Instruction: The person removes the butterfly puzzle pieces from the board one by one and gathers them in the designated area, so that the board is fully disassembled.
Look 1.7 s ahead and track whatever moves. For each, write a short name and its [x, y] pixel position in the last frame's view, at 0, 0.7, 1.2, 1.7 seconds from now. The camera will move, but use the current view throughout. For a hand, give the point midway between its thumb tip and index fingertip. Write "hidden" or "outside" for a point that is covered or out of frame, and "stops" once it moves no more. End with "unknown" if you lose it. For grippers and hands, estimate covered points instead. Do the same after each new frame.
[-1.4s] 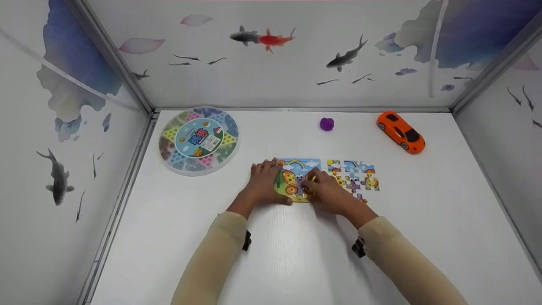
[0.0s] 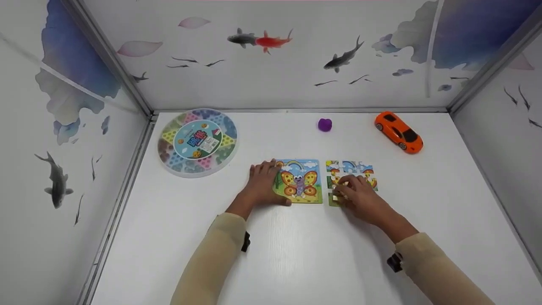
butterfly jigsaw puzzle piece: [338, 196] [369, 202] stops
right hand: [339, 198] [370, 204] stops

